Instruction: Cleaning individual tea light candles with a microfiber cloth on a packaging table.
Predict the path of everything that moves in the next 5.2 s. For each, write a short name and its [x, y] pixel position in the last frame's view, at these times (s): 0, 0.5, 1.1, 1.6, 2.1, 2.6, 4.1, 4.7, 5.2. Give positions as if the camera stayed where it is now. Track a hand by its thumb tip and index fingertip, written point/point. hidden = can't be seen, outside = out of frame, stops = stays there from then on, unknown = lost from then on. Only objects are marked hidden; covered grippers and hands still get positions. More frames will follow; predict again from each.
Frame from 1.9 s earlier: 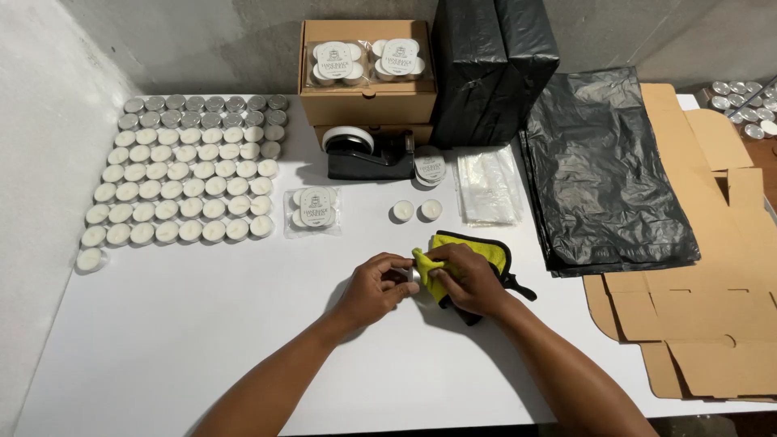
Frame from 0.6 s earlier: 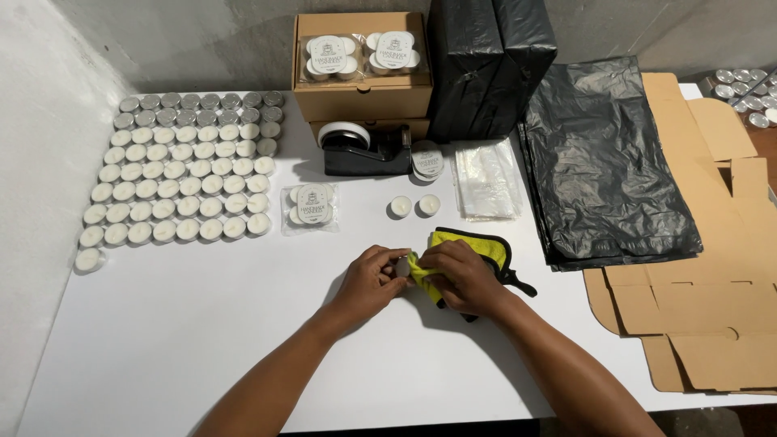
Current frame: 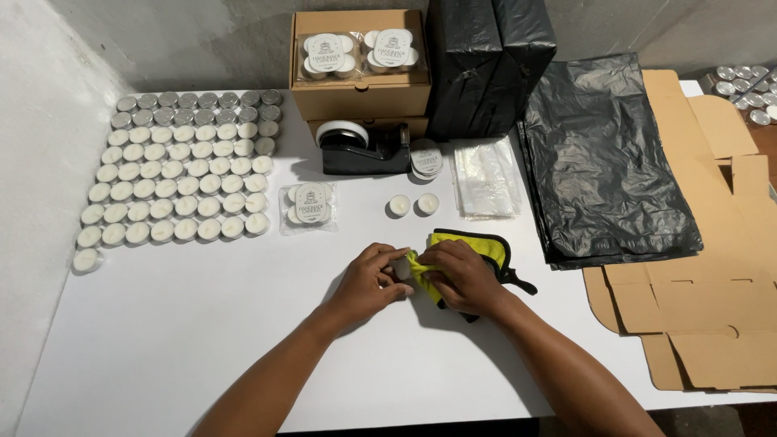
right hand: [426, 272]/[417, 263] [426, 276]/[416, 268] [428, 275]/[416, 265] [427, 278]/[416, 268] [426, 274]/[417, 265] [425, 281]/[413, 272] [424, 274]/[416, 262] [422, 279]/[411, 271] [422, 285]/[411, 277]

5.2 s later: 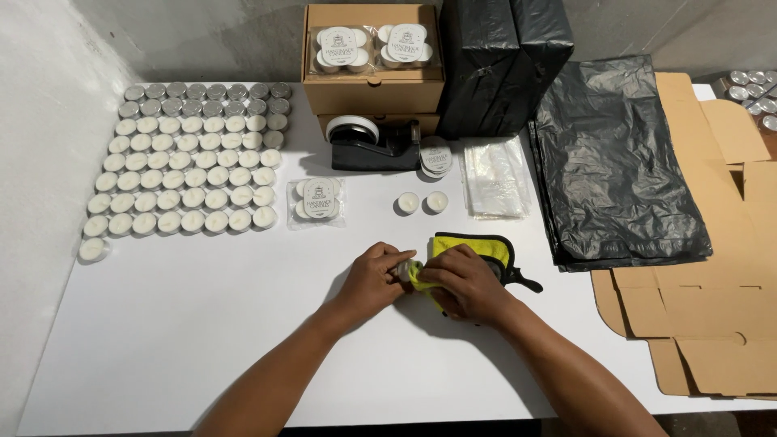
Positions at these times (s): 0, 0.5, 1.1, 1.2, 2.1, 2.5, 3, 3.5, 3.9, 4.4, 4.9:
right hand: [430, 284]/[419, 275] [432, 272]/[421, 264] [432, 271]/[422, 260] [430, 268]/[421, 256] [432, 278]/[423, 266] [436, 271]/[425, 262] [433, 264]/[428, 255] [432, 277]/[428, 270] [433, 274]/[423, 264] [438, 268]/[428, 257] [437, 265]/[431, 255]

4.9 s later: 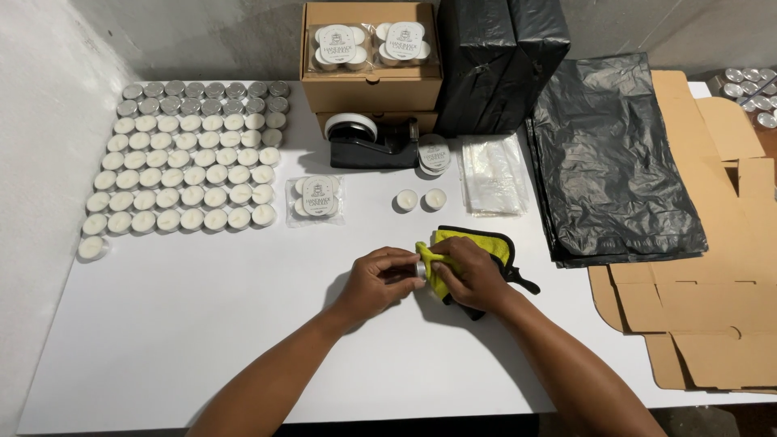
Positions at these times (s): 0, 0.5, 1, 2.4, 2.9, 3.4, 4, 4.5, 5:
white tea light candle: [420, 269] [415, 258] [415, 265] [408, 272] [409, 268] [407, 267] [408, 266] [408, 257] [411, 260]
left hand: [422, 284]/[419, 257] [417, 275]/[412, 249] [419, 285]/[414, 257] [416, 287]/[413, 263] [409, 288]/[415, 256] [408, 285]/[413, 251] [408, 283]/[413, 253] [409, 269]/[409, 246] [411, 271]/[412, 246]
right hand: [436, 262]/[430, 252] [432, 270]/[427, 262] [436, 266]/[426, 258] [432, 271]/[422, 265] [435, 268]/[423, 262] [431, 277]/[417, 272] [431, 276]/[420, 271] [433, 264]/[422, 258] [428, 268]/[419, 263]

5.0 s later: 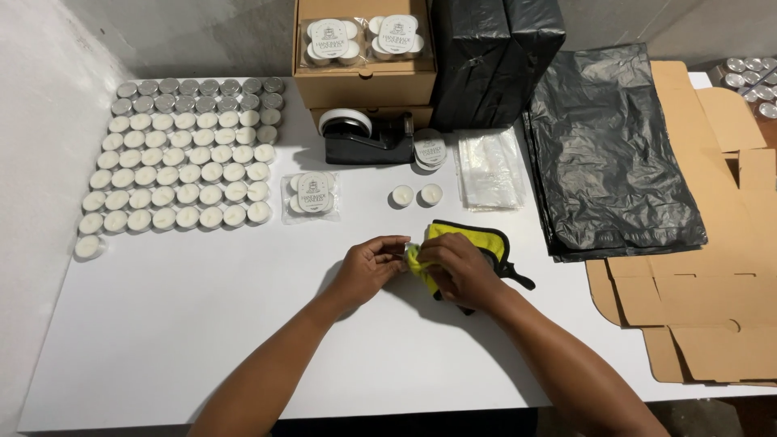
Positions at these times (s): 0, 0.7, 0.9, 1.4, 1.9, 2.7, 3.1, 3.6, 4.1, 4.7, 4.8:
yellow microfiber cloth: [464, 257] [469, 260] [472, 259] [472, 258] [483, 254] [481, 256] [485, 260] [473, 262] [465, 263] stops
white tea light candle: [408, 254] [391, 225] [377, 209] [389, 195] stops
white tea light candle: [87, 246] [87, 246] [87, 246] [87, 246] [87, 246] [135, 265] [266, 261] [401, 253] [403, 256] stops
left hand: [408, 265]/[409, 240] [396, 235]/[389, 211] [377, 219]/[375, 197] [389, 205]/[380, 178] [361, 231]/[355, 210] [151, 262]/[120, 251] [278, 270]/[270, 245] [405, 262]/[402, 238] [408, 269]/[405, 246] [406, 272]/[407, 248] [407, 277]/[406, 254]
right hand: [425, 261]/[416, 257] [426, 269]/[419, 259] [431, 266]/[424, 257] [430, 266]/[424, 257] [442, 255]/[435, 244] [441, 260]/[445, 228] [444, 266]/[440, 253] [422, 259]/[417, 245] [425, 257]/[418, 245] [423, 261]/[418, 252] [424, 257]/[420, 245]

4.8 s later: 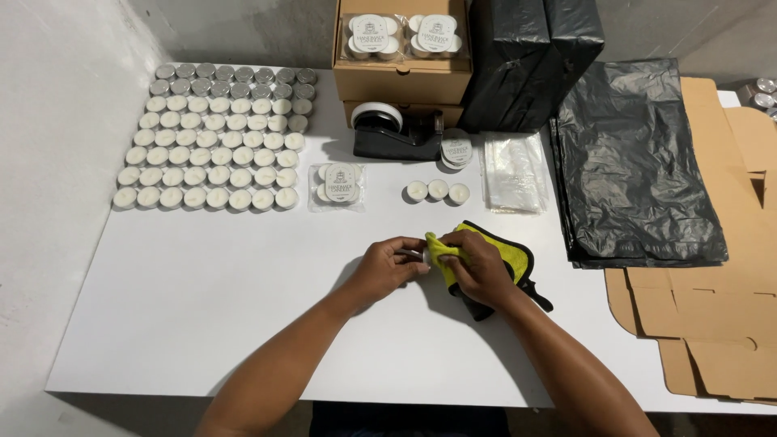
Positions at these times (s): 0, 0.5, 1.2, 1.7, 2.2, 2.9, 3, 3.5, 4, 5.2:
white tea light candle: [427, 256] [420, 247] [418, 245] [425, 257] [419, 246] [423, 250] [419, 247] [424, 257] [421, 255] [407, 257]
left hand: [426, 272]/[426, 250] [422, 261]/[422, 238] [419, 258]/[420, 236] [424, 272]/[426, 254] [421, 259]/[420, 241] [423, 266]/[423, 248] [420, 258]/[421, 240] [424, 269]/[426, 249] [427, 272]/[423, 258] [418, 270]/[415, 246]
right hand: [445, 254]/[441, 242] [438, 261]/[436, 253] [437, 266]/[427, 257] [445, 253]/[435, 245] [444, 257]/[433, 250] [444, 255]/[438, 246] [441, 263]/[432, 255] [444, 258]/[438, 252] [440, 256]/[437, 254] [434, 264]/[422, 259]

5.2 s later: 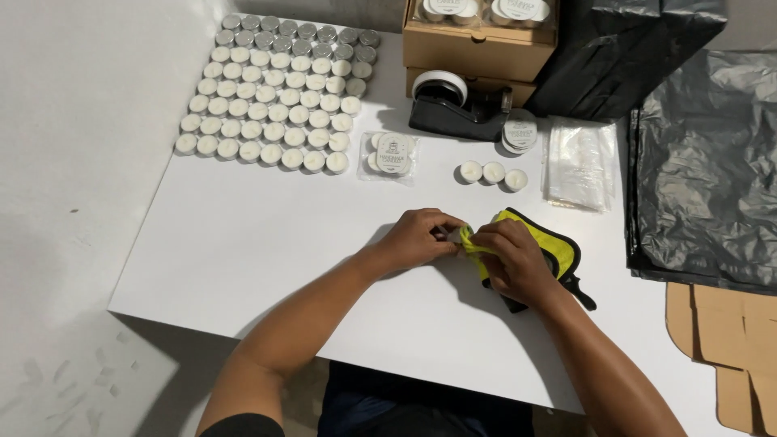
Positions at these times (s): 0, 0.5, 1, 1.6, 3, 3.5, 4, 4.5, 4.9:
left hand: [462, 251]/[462, 226] [458, 256]/[461, 230] [446, 243]/[463, 219] [450, 252]/[463, 228] [459, 256]/[460, 228] [454, 251]/[459, 228] [449, 251]/[466, 223] [445, 249]/[464, 224] [444, 244]/[463, 222]

